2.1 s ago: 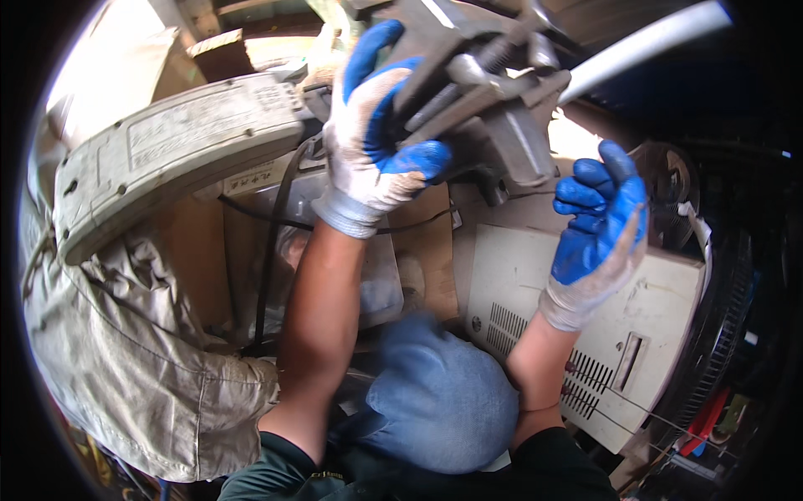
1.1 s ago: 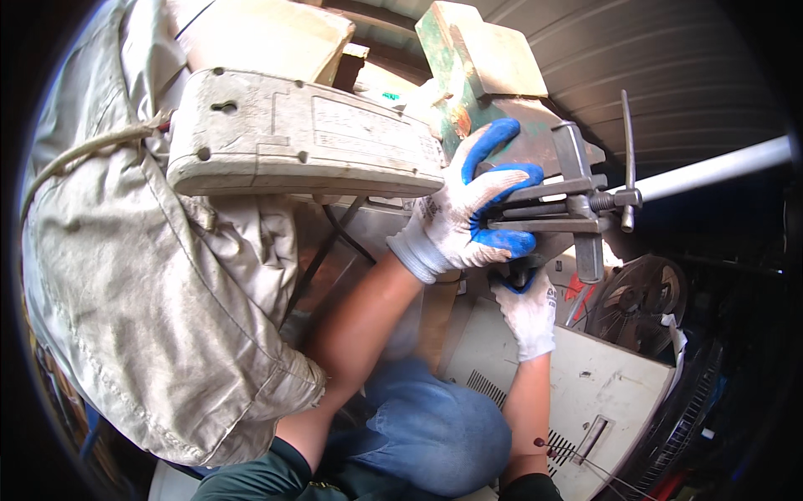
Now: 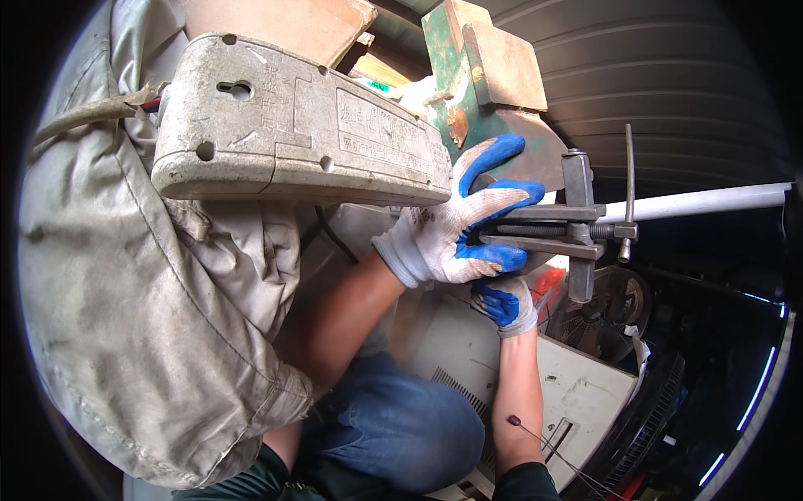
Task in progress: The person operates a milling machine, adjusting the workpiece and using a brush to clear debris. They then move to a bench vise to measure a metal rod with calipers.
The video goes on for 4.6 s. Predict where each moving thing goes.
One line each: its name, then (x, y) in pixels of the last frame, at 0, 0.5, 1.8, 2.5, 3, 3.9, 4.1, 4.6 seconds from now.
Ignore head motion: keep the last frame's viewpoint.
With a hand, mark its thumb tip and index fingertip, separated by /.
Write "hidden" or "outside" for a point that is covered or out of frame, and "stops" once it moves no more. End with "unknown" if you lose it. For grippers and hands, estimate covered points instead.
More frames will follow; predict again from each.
steel two-jaw bearing puller: (567, 229) (570, 235) (569, 235) (568, 236) (566, 232) (510, 199) (441, 160) (457, 203)
left hand: (515, 268)/(530, 188) (509, 270)/(531, 191) (514, 273)/(538, 198) (515, 272)/(538, 191) (518, 271)/(532, 170) (500, 227)/(479, 125) (470, 173)/(462, 102) (483, 231)/(477, 140)
right hand: (480, 278)/(476, 262) (492, 276)/(481, 269) (498, 277)/(494, 284) (483, 274)/(489, 274) (483, 270)/(490, 269) (465, 273)/(474, 271) (461, 276)/(464, 275) (380, 286)/(375, 286)

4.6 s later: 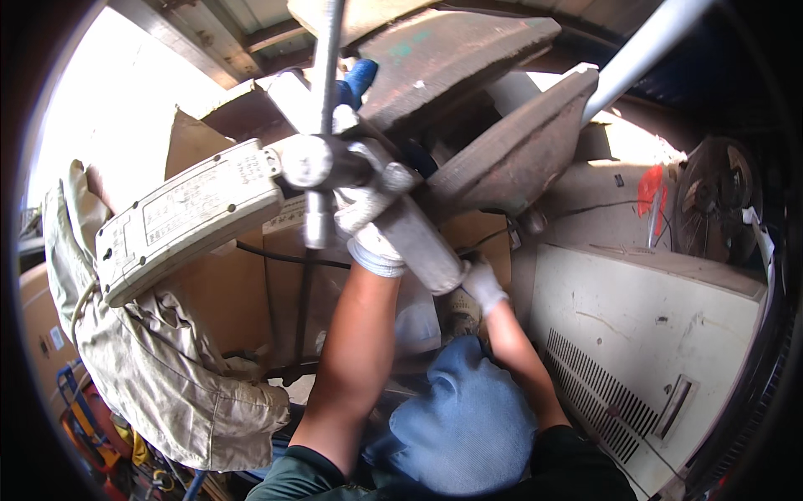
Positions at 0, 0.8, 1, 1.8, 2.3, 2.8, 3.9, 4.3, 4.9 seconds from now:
steel two-jaw bearing puller: (358, 175) (449, 143) (471, 141) (442, 141) (447, 142) (458, 146) (470, 103) (418, 113) (455, 93)
metal rod: hidden (467, 271) (537, 301) (606, 179) (582, 174) hidden hidden hidden hidden
left hand: (401, 188)/(352, 96) (455, 195)/(389, 87) (457, 203)/(392, 89) (440, 190)/(387, 100) (440, 185)/(386, 96) (449, 182)/(407, 92) (491, 233)/(365, 73) (486, 243)/(386, 65) (486, 222)/(379, 51)
right hand: (455, 265)/(453, 266) (481, 285)/(485, 280) (559, 334)/(565, 313) (665, 142)/(642, 150) (609, 141)/(610, 133) (555, 179)/(571, 140) (601, 192)/(607, 173) (465, 169)/(330, 30) (608, 121)/outside

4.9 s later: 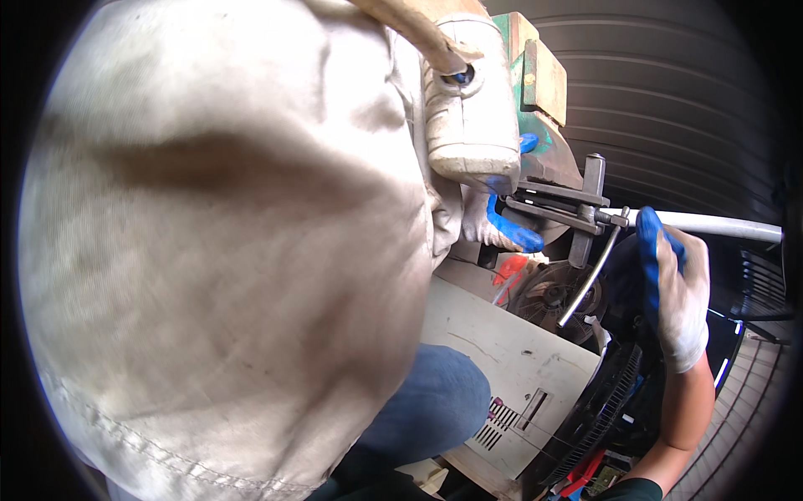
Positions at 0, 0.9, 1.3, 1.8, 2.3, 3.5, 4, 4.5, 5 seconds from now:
left hand: (537, 262)/(550, 142) (489, 201)/(494, 162) (491, 198)/(495, 163) stops
right hand: (626, 267)/(638, 206) (609, 226)/(624, 202) (621, 238)/(614, 202) (620, 214)/(631, 201) (611, 212)/(624, 205) (616, 194)/(628, 195) (638, 236)/(633, 184) (623, 234)/(628, 208) (618, 213)/(628, 215)

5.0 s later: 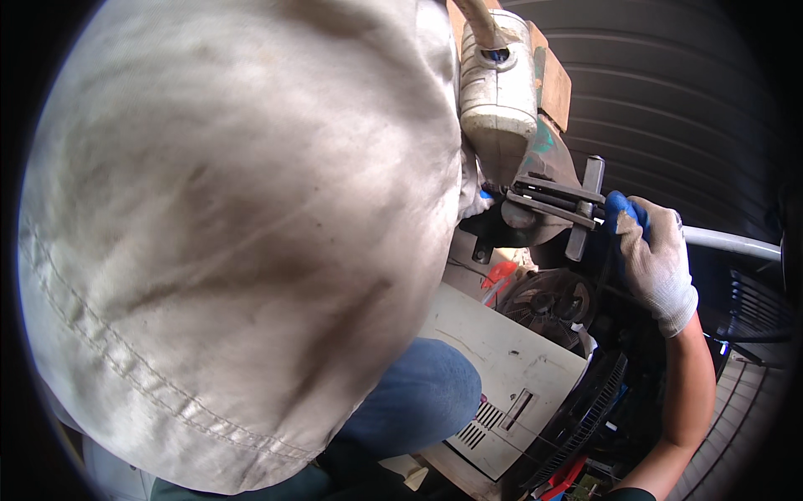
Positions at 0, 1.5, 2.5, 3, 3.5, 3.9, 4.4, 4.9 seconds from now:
steel two-jaw bearing puller: (572, 205) (576, 207) (570, 204) (581, 219) (575, 209) (575, 209) (573, 207) (568, 203)
right hand: (616, 214)/(624, 218) (613, 233)/(626, 206) (608, 206)/(610, 172) (624, 217)/(615, 199) (567, 317)/(610, 254) (596, 270)/(598, 241) (607, 211)/(622, 161) (601, 235)/(609, 211)

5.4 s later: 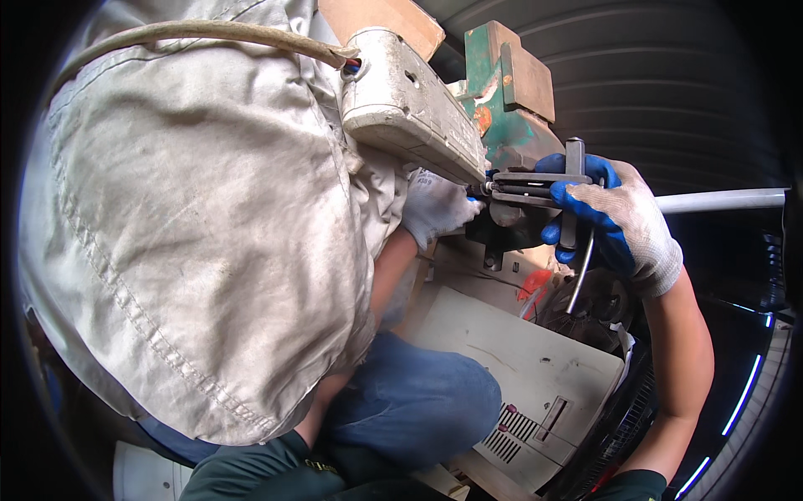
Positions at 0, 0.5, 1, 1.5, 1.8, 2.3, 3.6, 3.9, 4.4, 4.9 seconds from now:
steel two-jaw bearing puller: (552, 192) (558, 199) (547, 197) (563, 196) (597, 249) hidden hidden hidden hidden hidden
small motor rotor with shaft: (478, 190) (467, 199) (464, 204) (469, 196) (521, 244) hidden hidden hidden hidden hidden
left hand: (483, 207)/(486, 167) (479, 198)/(474, 180) (495, 205)/(492, 210) (497, 200)/(496, 204) (562, 253)/(554, 250) unknown
right hand: (565, 194)/(560, 190) (569, 192)/(560, 187) (563, 189)/(552, 182) (571, 197)/(572, 183) (622, 247)/(606, 225) unknown

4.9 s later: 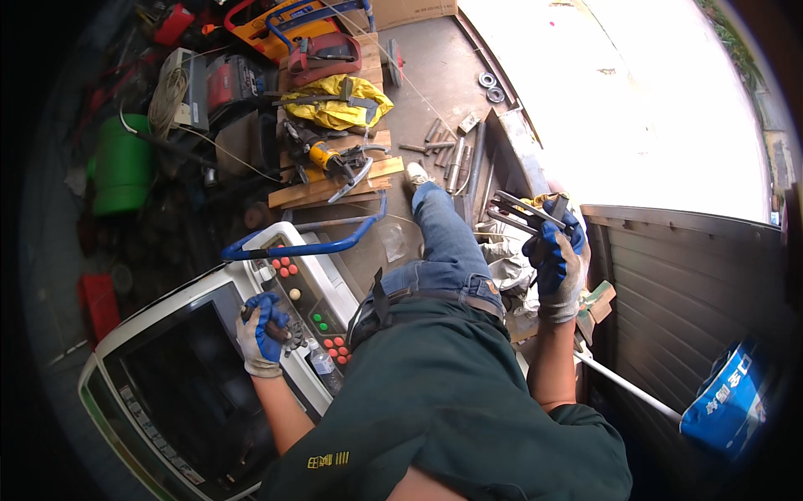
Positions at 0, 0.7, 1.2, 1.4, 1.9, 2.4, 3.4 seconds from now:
steel two-jaw bearing puller: (527, 217) (523, 255) (530, 262) (528, 260) (519, 253) (560, 228) (557, 13)
small motor rotor with shaft: (266, 326) (279, 325) (278, 325) (280, 328) (279, 334) (283, 324) hidden
left hand: (261, 301)/(269, 298) (278, 303)/(286, 299) (276, 302)/(282, 298) (277, 306)/(283, 300) (276, 311)/(282, 307) (284, 297)/(292, 294) (525, 37)/(538, 39)
right hand: (559, 228)/(548, 210) (549, 263)/(542, 249) (550, 272)/(547, 255) (547, 272)/(544, 254) (547, 262)/(537, 245) (577, 235)/(572, 223) (565, 22)/(552, 9)

